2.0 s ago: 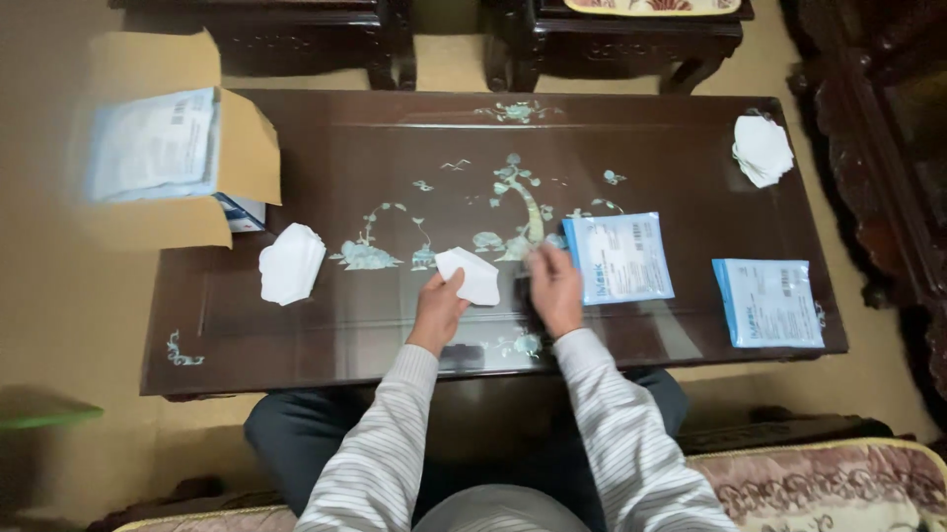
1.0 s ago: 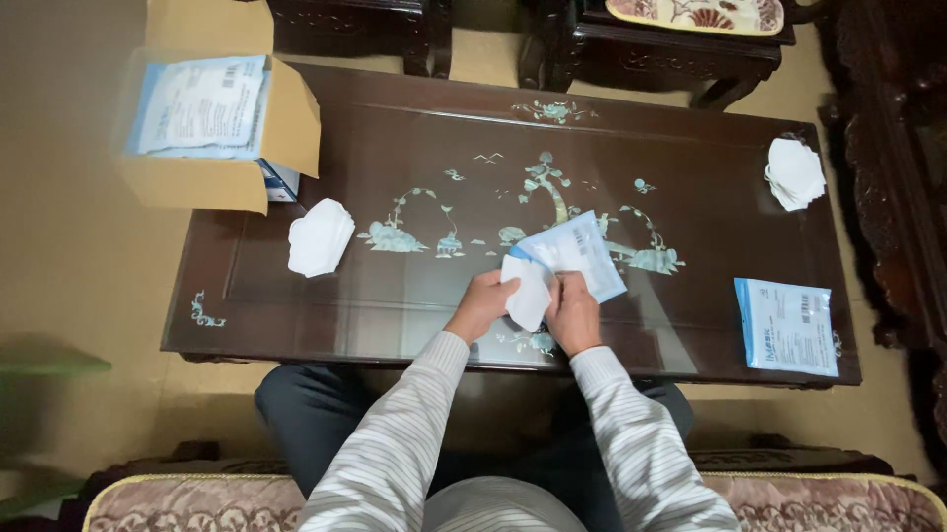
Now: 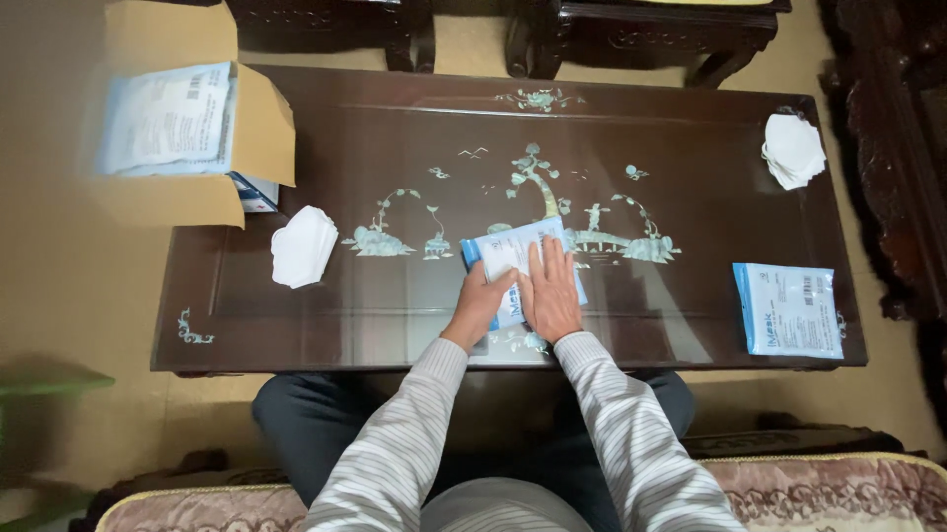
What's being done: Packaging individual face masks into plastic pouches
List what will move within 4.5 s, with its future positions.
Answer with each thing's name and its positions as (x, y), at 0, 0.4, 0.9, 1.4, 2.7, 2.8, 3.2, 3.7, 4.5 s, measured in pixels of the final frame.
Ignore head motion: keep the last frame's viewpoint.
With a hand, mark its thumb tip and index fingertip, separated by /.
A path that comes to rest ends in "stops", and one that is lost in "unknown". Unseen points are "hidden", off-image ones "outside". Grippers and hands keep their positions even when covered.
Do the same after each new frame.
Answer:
blue and white plastic pouch: (522, 272) (521, 269) (519, 271) (521, 271) (647, 260) stops
white folded face mask: hidden hidden hidden hidden hidden hidden (310, 242) (311, 240) (349, 226)
left hand: (522, 265)/(506, 266) (509, 271)/(499, 275) (512, 268)/(507, 271) (499, 275)/(490, 284) (344, 251)/(340, 244) (310, 253)/(289, 245) (308, 261)/(279, 257) (309, 260)/(272, 251) (342, 246)/(333, 237)
right hand: (519, 276)/(531, 245) (518, 277)/(528, 245) (515, 279)/(524, 247) (510, 280)/(522, 248) (634, 259)/(652, 241) (634, 261)/(651, 243) (632, 261)/(649, 244) (634, 260)/(650, 241) (630, 247)/(651, 231)

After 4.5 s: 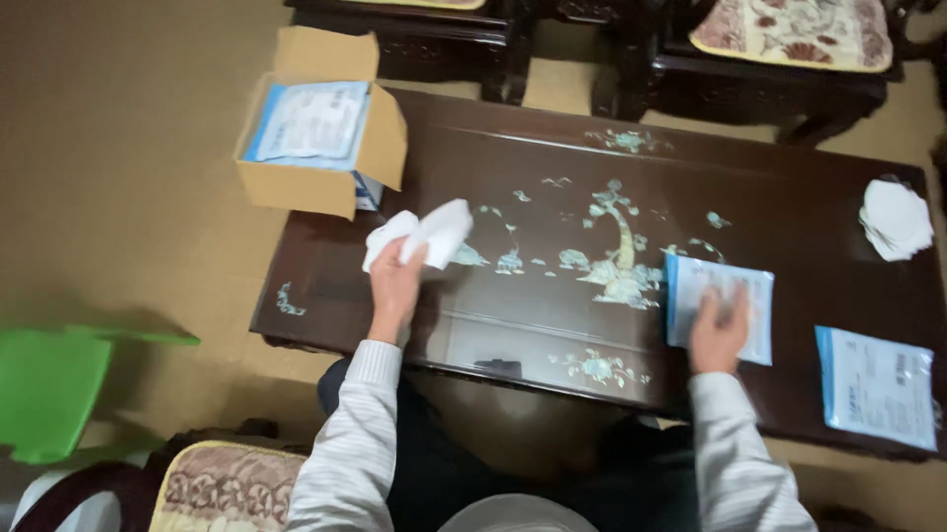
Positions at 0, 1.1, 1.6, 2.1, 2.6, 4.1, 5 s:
blue and white plastic pouch: (719, 307) (719, 307) (719, 307) (719, 307) (721, 308) (601, 307) (598, 308)
white folded face mask: (438, 233) (558, 274) (554, 302) (553, 293) (555, 295) hidden hidden
left hand: (429, 250)/(421, 241) (554, 294)/(551, 291) (537, 284)/(546, 280) (558, 285)/(548, 283) (560, 287)/(550, 284) (596, 301)/(582, 303) (589, 304)/(580, 301)
right hand: (704, 294)/(728, 281) (568, 294)/(566, 294) (571, 298)/(578, 287) (652, 284)/(662, 277) (670, 305)/(690, 299) (602, 306)/(622, 281) (600, 310)/(616, 283)

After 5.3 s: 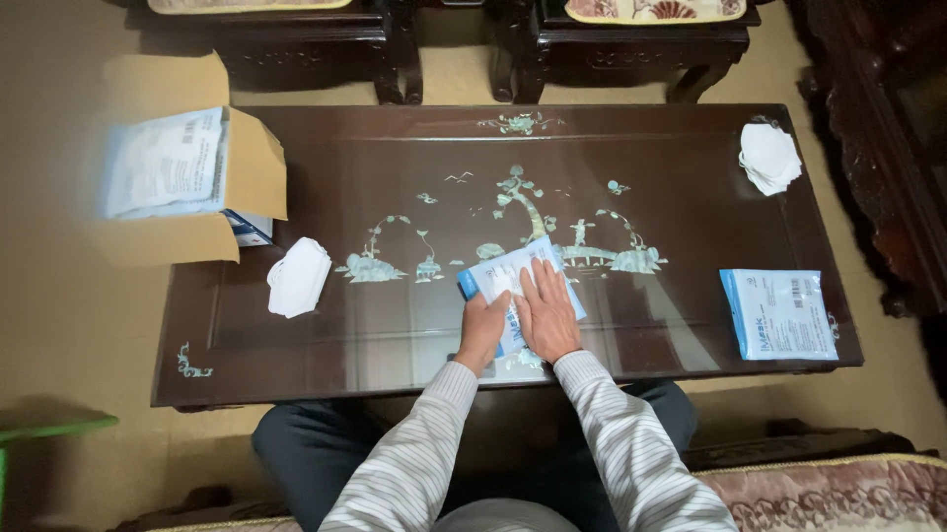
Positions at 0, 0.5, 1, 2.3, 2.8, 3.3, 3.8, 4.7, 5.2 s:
blue and white plastic pouch: (519, 294) (524, 293) (642, 271) stops
white folded face mask: hidden hidden hidden (302, 265) (489, 288) (485, 266) (485, 266) (481, 290) (481, 292)
left hand: (515, 289)/(508, 292) (438, 282)/(427, 278) (429, 284)/(429, 280) (299, 282)/(286, 284) (468, 285)/(460, 281) (480, 281)/(476, 282) stops
right hand: (516, 298)/(521, 270) (511, 296)/(524, 266) (625, 268)/(643, 249) (625, 271)/(654, 253) (502, 288)/(500, 280) (488, 284)/(490, 289) (494, 285)/(494, 287) (590, 263)/(604, 252) (599, 276)/(609, 273)

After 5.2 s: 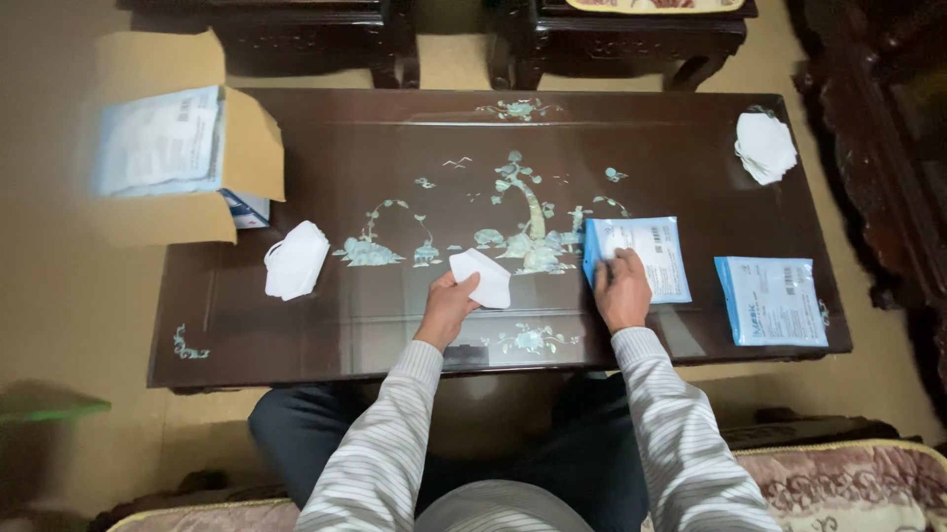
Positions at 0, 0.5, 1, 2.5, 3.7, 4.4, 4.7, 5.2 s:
blue and white plastic pouch: (638, 260) (555, 265) (523, 278) (527, 272) (526, 274) (634, 264) stops
white folded face mask: (481, 278) (508, 288) (482, 290) hidden hidden hidden hidden hidden
left hand: (479, 270)/(474, 269) (500, 281)/(498, 281) (475, 273)/(476, 275) (516, 275)/(509, 275) (488, 277)/(477, 277) (452, 269)/(455, 272) (342, 257)/(334, 250) (312, 275)/(280, 268)
right hand: (598, 263)/(607, 261) (535, 277)/(538, 278) (492, 291)/(497, 293) (523, 280)/(531, 250) (511, 282)/(521, 250) (624, 265)/(632, 242) stops

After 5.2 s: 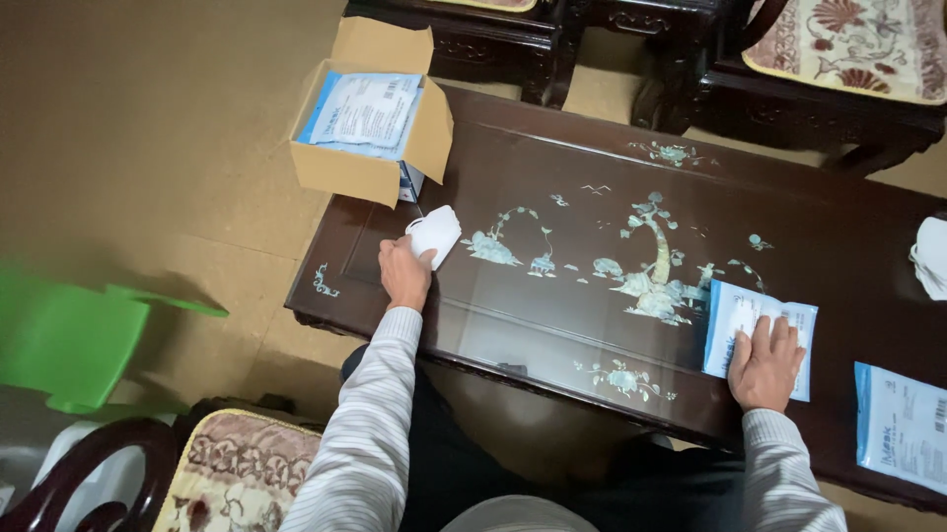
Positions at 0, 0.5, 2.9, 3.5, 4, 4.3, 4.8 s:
white folded face mask: (435, 235) (442, 226) (587, 311) hidden hidden hidden (579, 298)
left hand: (433, 255)/(409, 240) (437, 240)/(431, 240) unknown
right hand: (741, 335)/(763, 319) (737, 330)/(775, 317) (608, 293)/(598, 294) (623, 298)/(625, 291) (719, 334)/(744, 340) (701, 335)/(743, 329) (713, 343)/(721, 341)

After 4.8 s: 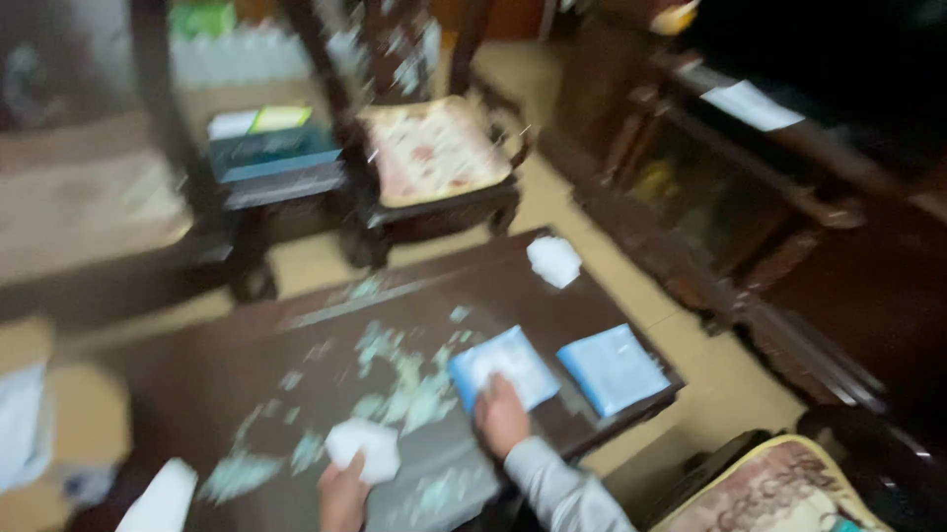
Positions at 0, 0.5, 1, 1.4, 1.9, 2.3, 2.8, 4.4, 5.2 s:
blue and white plastic pouch: (503, 374) (454, 393) (400, 419) (390, 429) (388, 419) (386, 413) (382, 409) (365, 461) (365, 461)
left hand: (362, 452)/(362, 463) (368, 443)/(369, 444) (370, 454)/(369, 453) (350, 450)/(361, 451) (388, 426)/(377, 429) (396, 434)/(385, 436) (392, 430)/(385, 430) (155, 530)/(128, 531) (165, 531)/outside
right hand: (477, 403)/(481, 398) (451, 411)/(453, 405) (390, 447)/(392, 449) (372, 458)/(386, 442) (400, 430)/(404, 396) (397, 436)/(398, 403) (396, 439)/(395, 406) (490, 390)/(494, 372) unknown

